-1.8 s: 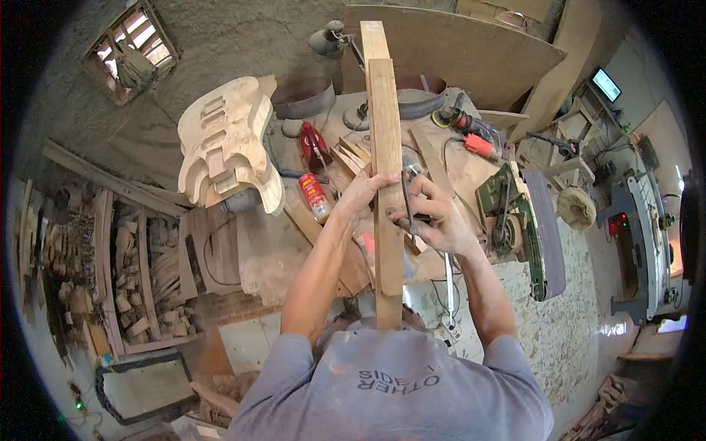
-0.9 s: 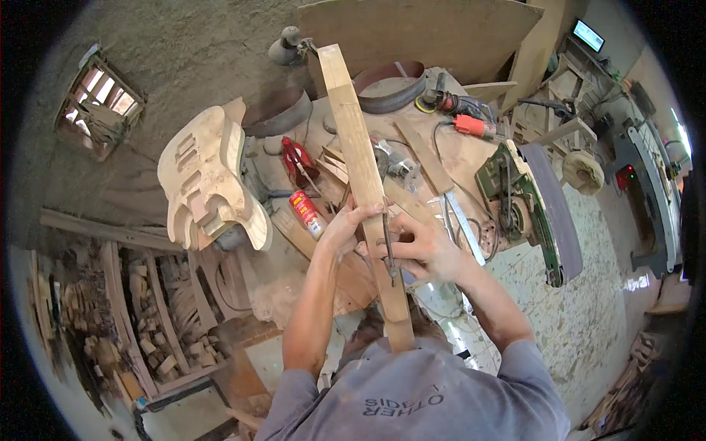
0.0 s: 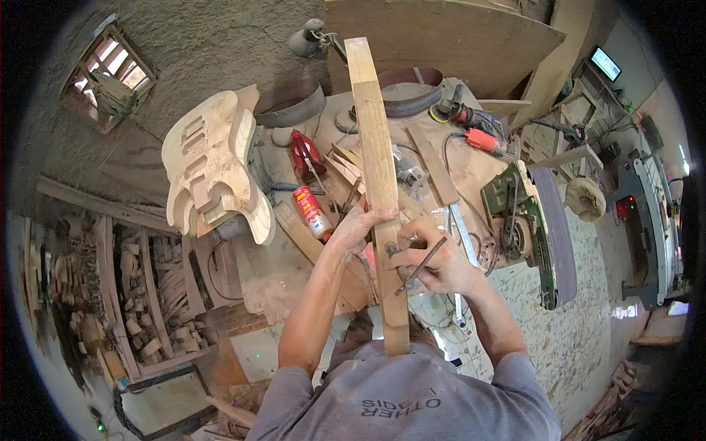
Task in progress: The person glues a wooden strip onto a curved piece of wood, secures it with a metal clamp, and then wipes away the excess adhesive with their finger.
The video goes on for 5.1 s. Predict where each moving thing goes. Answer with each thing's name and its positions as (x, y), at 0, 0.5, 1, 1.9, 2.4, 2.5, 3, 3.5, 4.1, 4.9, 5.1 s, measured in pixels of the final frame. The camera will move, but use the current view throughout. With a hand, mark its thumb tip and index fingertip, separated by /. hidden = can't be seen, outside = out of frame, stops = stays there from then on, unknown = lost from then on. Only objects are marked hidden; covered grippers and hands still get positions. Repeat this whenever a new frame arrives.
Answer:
long angled wooden neck blank with wooden strip: (383, 198) (383, 203) (387, 198) (389, 194) (394, 194) (396, 190) (420, 187) (423, 188) (411, 185) stops
green metal C-clamp: (410, 259) (412, 262) (411, 256) (418, 272) (416, 269) (417, 272) (439, 278) (440, 276) (428, 274) (418, 273) (421, 273)
left hand: (393, 213)/(389, 192) (393, 212)/(389, 195) (398, 209)/(397, 194) (400, 209)/(403, 195) (401, 213)/(405, 193) (406, 215)/(410, 196) (430, 217)/(429, 197) (426, 206)/(431, 193) (390, 190)/(403, 190) (382, 191)/(398, 186) (387, 190)/(405, 184)
right hand: (418, 272)/(393, 266) (418, 287)/(412, 242) (411, 285)/(401, 256) (413, 320)/(392, 273) (481, 137)/(432, 154) (472, 120)/(430, 131) (451, 113)/(394, 141) (457, 113)/(402, 140) (443, 153)/(400, 149) (431, 188)/(405, 156) (432, 190)/(407, 157)

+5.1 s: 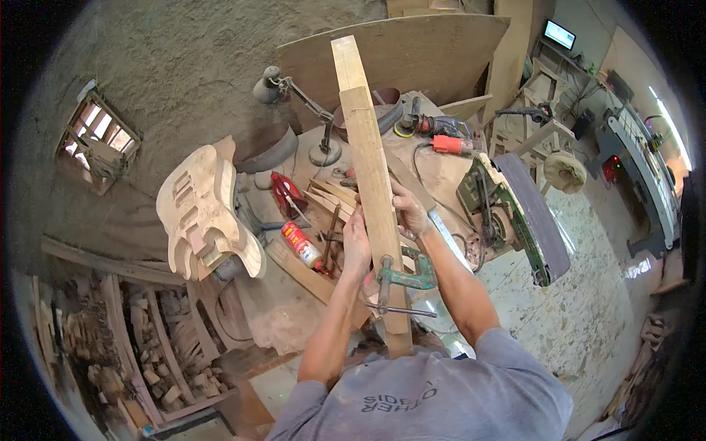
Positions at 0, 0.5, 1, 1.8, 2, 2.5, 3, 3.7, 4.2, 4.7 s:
long angled wooden neck blank with wooden strip: (376, 198) (382, 197) (394, 194) (395, 191) (395, 194) (396, 194) (391, 196) (388, 202) (346, 212) (332, 202)
green metal C-clamp: (404, 279) (414, 276) (442, 267) (448, 267) (450, 270) (450, 272) (447, 267) (442, 268) (390, 274) (389, 270)
left hand: (356, 209)/(374, 201) (360, 207)/(372, 201) (352, 176)/(398, 170) (368, 180)/(404, 171) (369, 180)/(405, 173) (373, 181)/(407, 176) (372, 182)/(399, 177) (365, 183)/(395, 175) (317, 191)/(351, 185) (308, 195)/(346, 196)
right hand: (395, 200)/(371, 177) (402, 139)/(380, 136) (380, 140)/(377, 139) (369, 153)/(401, 129) (370, 157)/(397, 137) (374, 145)/(398, 140) (363, 153)/(392, 144) (363, 146)/(387, 148) (428, 318)/(407, 284) (377, 308)/(376, 293)

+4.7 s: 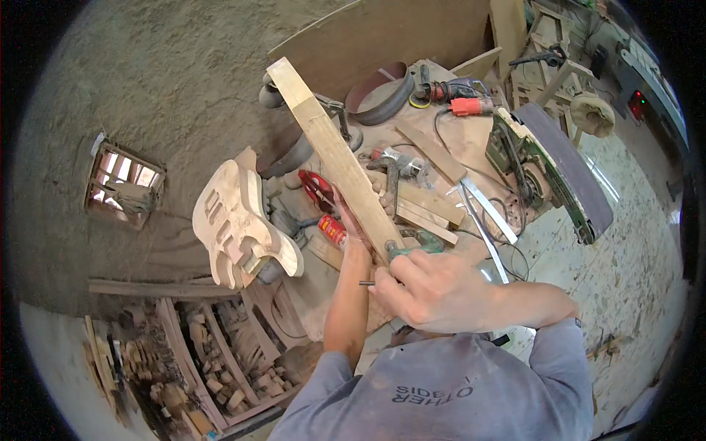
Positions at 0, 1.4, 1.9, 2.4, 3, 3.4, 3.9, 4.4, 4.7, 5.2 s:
long angled wooden neck blank with wooden strip: (355, 190) (372, 198) (369, 194) (369, 194) (370, 181) (376, 175) (380, 179) (371, 187) (350, 193) (359, 189)
green metal C-clamp: (410, 251) (401, 262) (403, 261) (407, 261) (403, 259) (410, 255) (408, 258) (406, 253) (402, 257) (392, 255)
left hand: (330, 188)/(368, 180) (336, 186)/(373, 171) (332, 192)/(370, 166) (337, 199)/(375, 168) (316, 165)/(367, 140) (317, 151)/(365, 133) (327, 150)/(368, 135) (325, 157)/(365, 145) (303, 171)/(349, 154) (306, 171)/(362, 159)
right hand: (403, 293)/(399, 278) (432, 302)/(420, 295) (438, 297)/(423, 283) (432, 302)/(436, 277) (429, 309)/(435, 285) (430, 297)/(442, 277) (422, 278)/(443, 273) (448, 263)/(403, 262) (446, 297)/(409, 273) (412, 297)/(389, 263)

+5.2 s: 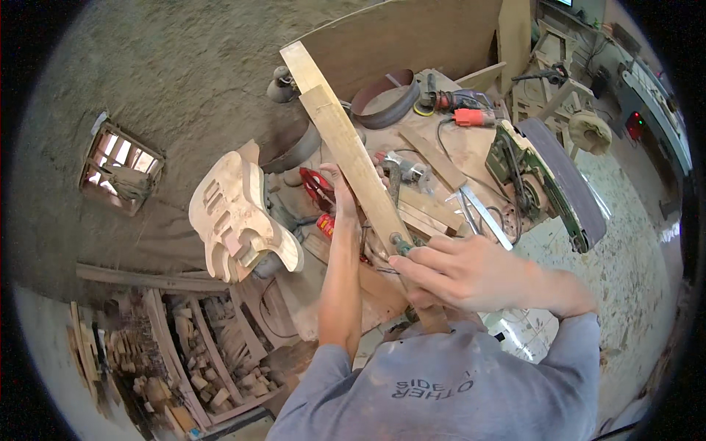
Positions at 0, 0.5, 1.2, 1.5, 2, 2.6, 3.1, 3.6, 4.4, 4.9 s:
long angled wooden neck blank with wooden strip: (366, 187) (373, 184) (381, 184) (399, 176) (405, 184) (406, 185) (393, 186) (380, 186) (389, 178) (387, 179)
green metal C-clamp: (406, 249) (412, 256) (430, 265) (443, 267) (448, 269) (448, 271) (437, 274) (426, 267) (428, 266) (428, 275)
left hand: (316, 166)/(371, 159) (325, 163)/(383, 158) (337, 165)/(389, 160) (352, 159)/(409, 158) (364, 152)/(415, 158) (367, 157)/(413, 156) (357, 158)/(402, 156) (338, 162)/(384, 155) (352, 155)/(395, 152) (348, 159)/(389, 153)
right hand: (423, 291)/(404, 256) (431, 302)/(414, 282) (418, 148)/(412, 140) (382, 83)/(360, 98) (373, 91)/(366, 101) (374, 100)/(366, 116) (365, 99)/(359, 103) (430, 252)/(450, 217) (422, 309)/(432, 284) (426, 310)/(421, 270)

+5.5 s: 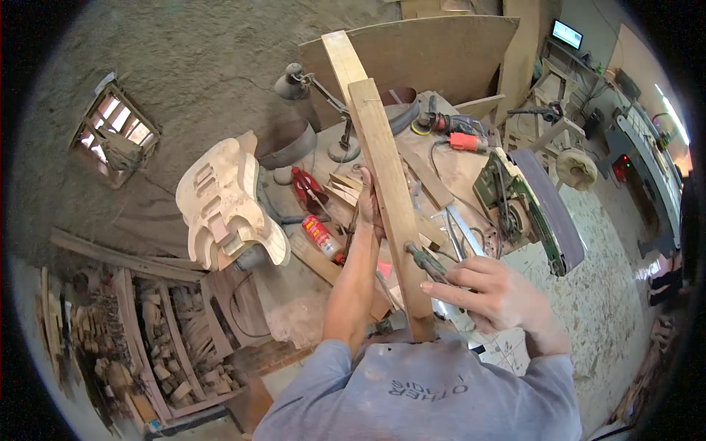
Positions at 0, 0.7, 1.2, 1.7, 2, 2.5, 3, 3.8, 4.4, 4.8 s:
long angled wooden neck blank with wooden strip: (390, 190) (391, 186) (386, 191) (384, 190) (382, 190) (387, 176) (373, 193) (347, 198) (328, 181) (321, 193)
green metal C-clamp: (430, 266) (428, 259) (435, 259) (434, 260) (424, 262) (420, 263) (413, 262) (441, 249) (430, 246) (428, 243)
left hand: (357, 168)/(395, 159) (358, 166)/(397, 156) (339, 169)/(382, 154) (339, 170)/(380, 154) (341, 167)/(381, 156) (354, 165)/(393, 157) (341, 175)/(375, 164) (363, 213)/(341, 188) (336, 194)/(341, 173) (324, 224)/(307, 197)
right hand: (463, 312)/(428, 285) (459, 302)/(445, 278) (417, 317)/(424, 297) (390, 314)/(426, 308) (389, 309)/(428, 311) (431, 303)/(405, 306) (412, 287)/(444, 293) (478, 200)/(476, 230) (492, 200)/(472, 213) (477, 192)/(463, 205)

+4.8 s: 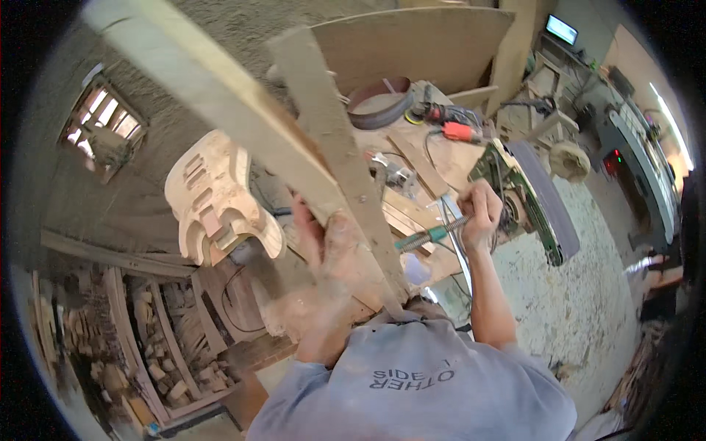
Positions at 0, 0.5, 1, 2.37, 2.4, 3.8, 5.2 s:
long angled wooden neck blank with wooden strip: (336, 182) (363, 163) (415, 142) (440, 164) (439, 168) (393, 246) hidden
green metal C-clamp: (435, 234) (395, 204) (409, 216) (387, 236) (387, 236) (334, 287) hidden
left hand: (331, 215)/(309, 186) (360, 177)/(315, 164) (405, 194)/(379, 174) (391, 265)/(356, 228) (390, 266)/(356, 229) (329, 428)/(337, 406) (481, 412)/(485, 396)
right hand: (480, 183)/(465, 196) (454, 177)/(439, 164) (415, 174)/(413, 160) (447, 178)/(440, 168) (449, 179)/(441, 169) (372, 333)/(373, 338) outside

